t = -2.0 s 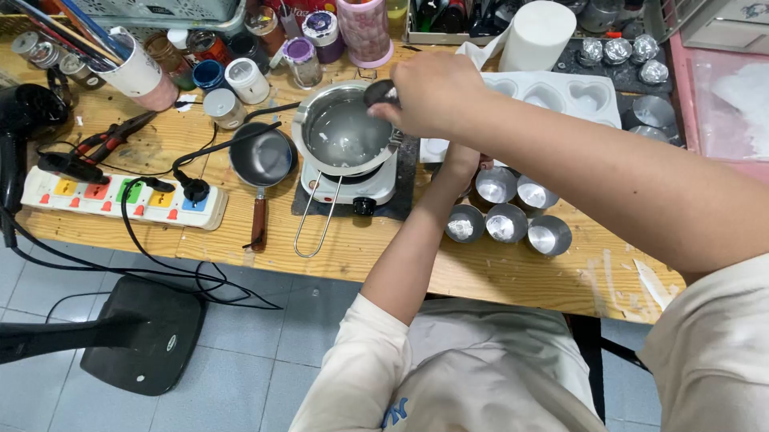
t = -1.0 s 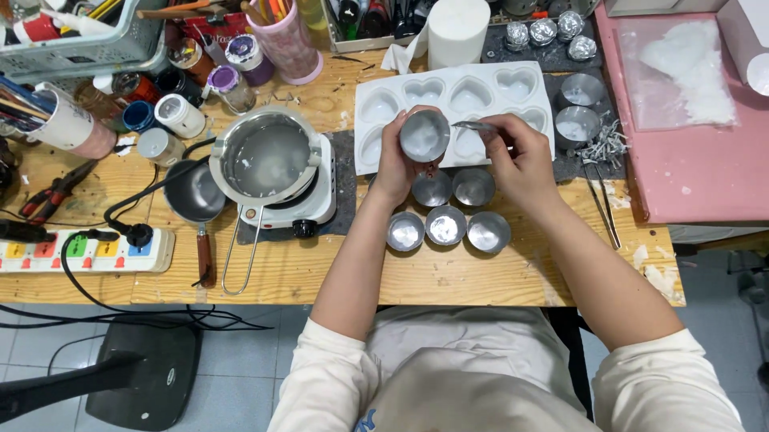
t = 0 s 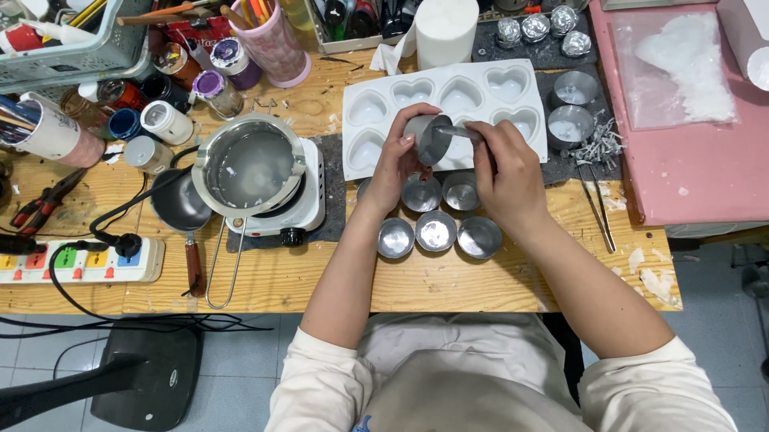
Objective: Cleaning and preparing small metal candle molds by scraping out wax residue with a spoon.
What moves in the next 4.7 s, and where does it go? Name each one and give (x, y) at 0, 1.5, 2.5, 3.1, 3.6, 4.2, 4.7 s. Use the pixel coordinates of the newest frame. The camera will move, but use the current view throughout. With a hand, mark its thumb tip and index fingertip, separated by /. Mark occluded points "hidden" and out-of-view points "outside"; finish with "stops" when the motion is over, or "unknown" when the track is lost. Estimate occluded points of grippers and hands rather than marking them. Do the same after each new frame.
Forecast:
metal spoon: (461, 132) (446, 142) (407, 132) (395, 136) (396, 143) (400, 152) (414, 165)
small round metal candle mold: (428, 139) (409, 135) (394, 135) (392, 136) (397, 140) (408, 153) (416, 157)
left hand: (409, 135)/(431, 112) (382, 117)/(413, 111) (361, 112)/(396, 106) (362, 114)/(395, 109) (380, 111)/(411, 119) (401, 124)/(424, 134) (413, 127)/(433, 138)
right hand: (477, 142)/(468, 123) (459, 149)/(456, 139) (440, 152)/(438, 141) (424, 148)/(429, 145) (425, 153)/(429, 150) (426, 162)/(433, 150) (446, 160)/(450, 149)

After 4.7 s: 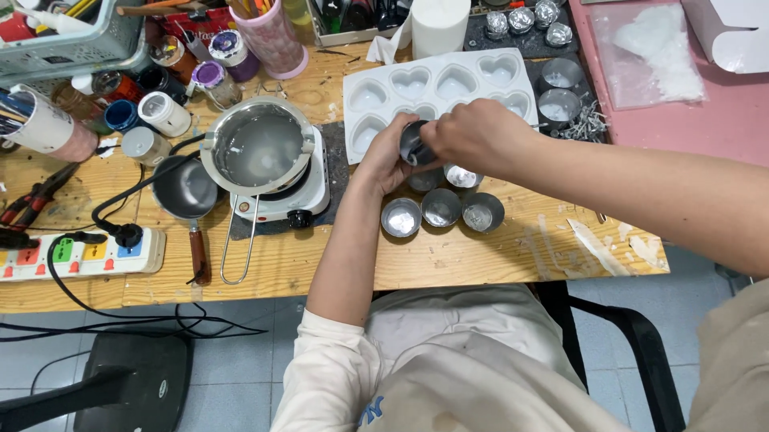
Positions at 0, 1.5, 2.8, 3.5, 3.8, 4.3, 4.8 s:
metal spoon: (417, 146) (387, 116) hidden (436, 114) (443, 131) (428, 122) (423, 211)
small round metal candle mold: (417, 143) (387, 117) (410, 134) (406, 124) (411, 123) (417, 124) (404, 114)
left hand: (413, 113)/(432, 124) (359, 106)/(386, 95) (404, 110)/(418, 120) (387, 98)/(417, 102) (389, 96)/(418, 100) (392, 96)/(425, 100) (376, 90)/(408, 91)
right hand: (448, 141)/(451, 131) (417, 124)/(422, 121) (436, 147)/(436, 143) (450, 114)/(473, 116) (449, 138)/(452, 125) (423, 134)/(430, 126) (419, 242)/(419, 192)

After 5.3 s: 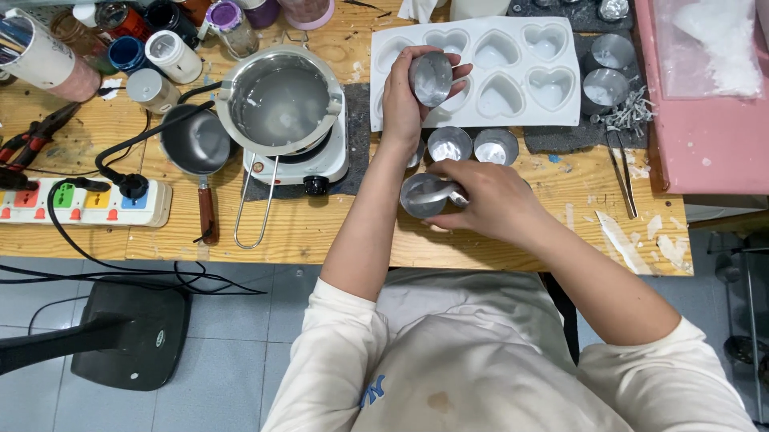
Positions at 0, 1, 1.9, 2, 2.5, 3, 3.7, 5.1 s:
metal spoon: (440, 194) (263, 68) (505, 47) (537, 45) (543, 68) (560, 57) (551, 93) (615, 68)
small round metal candle mold: (430, 78) hidden (449, 100) (458, 114) (467, 124) (471, 119) (466, 106) (477, 120)
small round metal candle mold: (423, 196) (245, 36) (469, 58) (502, 60) (502, 74) (493, 62) (479, 48) (510, 74)
left hand: (403, 50)/(437, 53) (422, 53)/(440, 56) (435, 55)/(465, 59) (457, 63)/(491, 71) (474, 71)/(494, 79) (471, 72)/(474, 47) (460, 59)/(458, 34) (497, 101)/(485, 50)
right hand: (432, 222)/(431, 173) (297, 46)/(241, 52) (476, 104)/(481, 30) (502, 104)/(518, 34) (511, 113)/(517, 51) (553, 75)/(575, 50) (549, 79)/(540, 70) (604, 67)/(610, 73)

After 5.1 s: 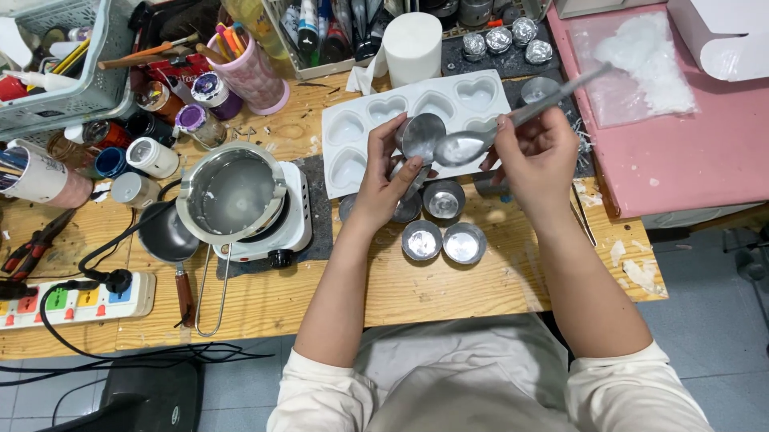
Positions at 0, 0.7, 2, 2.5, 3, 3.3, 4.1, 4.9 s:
metal spoon: (511, 120) (492, 140) (506, 125) (522, 137) (516, 142) (522, 128) (445, 154) (453, 147)
small round metal candle mold: (407, 178) (420, 185) (424, 182) (389, 161) (390, 164) (390, 168) (393, 171) (391, 165)
small round metal candle mold: (423, 137) (430, 143) (422, 152) (484, 186) (475, 192) stops
left hand: (420, 160)/(403, 117) (428, 163)/(409, 124) (423, 146)/(431, 121) (361, 126)/(393, 115) (370, 133)/(398, 141) (373, 135)/(400, 144) (377, 136)/(403, 124) (371, 135)/(393, 123)
right hand: (500, 121)/(508, 124) (487, 129)/(498, 139) (472, 124)/(482, 125) (495, 162)/(520, 153) (479, 155)/(499, 152) (506, 126)/(490, 121) (448, 178)/(428, 137) (451, 151)/(452, 156)

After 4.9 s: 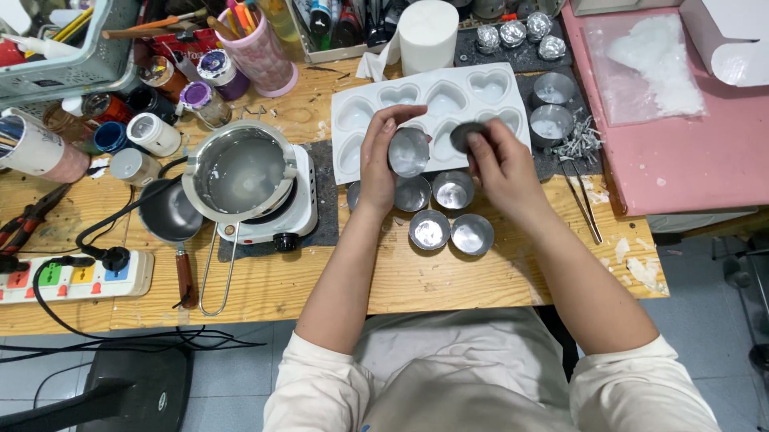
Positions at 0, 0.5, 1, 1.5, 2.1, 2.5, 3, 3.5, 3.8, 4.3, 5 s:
metal spoon: (471, 137) (394, 140) (382, 144) (387, 148) (389, 152) (396, 149) (393, 144) (395, 158) (397, 157) (402, 153) (416, 165)
small round metal candle mold: (407, 152) (392, 149) (383, 150) (390, 149) (392, 150) (396, 149) (392, 151) (392, 165) (397, 161) (404, 158) (417, 165)
left hand: (389, 121)/(411, 110) (365, 133)/(388, 123) (357, 132)/(378, 119) (371, 121)/(394, 113) (382, 120)/(403, 118) (378, 123)/(400, 122) (367, 133)/(390, 124) (372, 156)/(397, 140) (377, 147)/(405, 138) (390, 132)/(418, 134) (402, 139)/(425, 142)
right hand: (469, 141)/(469, 146) (420, 153)/(420, 141) (407, 157)/(405, 145) (412, 155)/(411, 149) (415, 158)/(414, 148) (416, 154)/(409, 151) (400, 153)/(413, 151) (398, 168)/(415, 173) (413, 167)/(421, 170) (435, 172)/(427, 164) (415, 172)/(430, 178)

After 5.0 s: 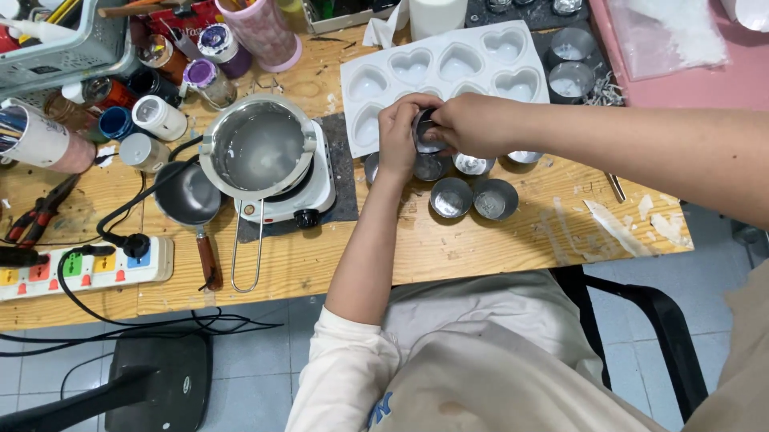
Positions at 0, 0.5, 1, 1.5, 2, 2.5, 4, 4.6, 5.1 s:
metal spoon: (429, 131) (430, 124) (486, 122) (297, 92) (349, 31) (455, 98) (431, 113) (421, 104) (427, 101)
small round metal candle mold: (429, 131) (432, 130) (421, 119) (423, 113) (425, 100) (425, 103) (423, 118) stops
left hand: (413, 104)/(437, 106) (417, 105)/(438, 105) (396, 93)/(431, 88) (403, 85)/(430, 80) (399, 83)/(419, 76) (399, 85)/(423, 60) (396, 92)/(429, 90) (385, 85)/(426, 83) (392, 81)/(432, 79)
right hand: (428, 138)/(443, 145) (430, 136)/(446, 144) (441, 122)/(468, 144) (290, 111)/(332, 100) (366, 34)/(380, 23) (465, 101)/(485, 96) (461, 111)/(451, 100) (459, 110)/(447, 102) (467, 104)/(462, 87)

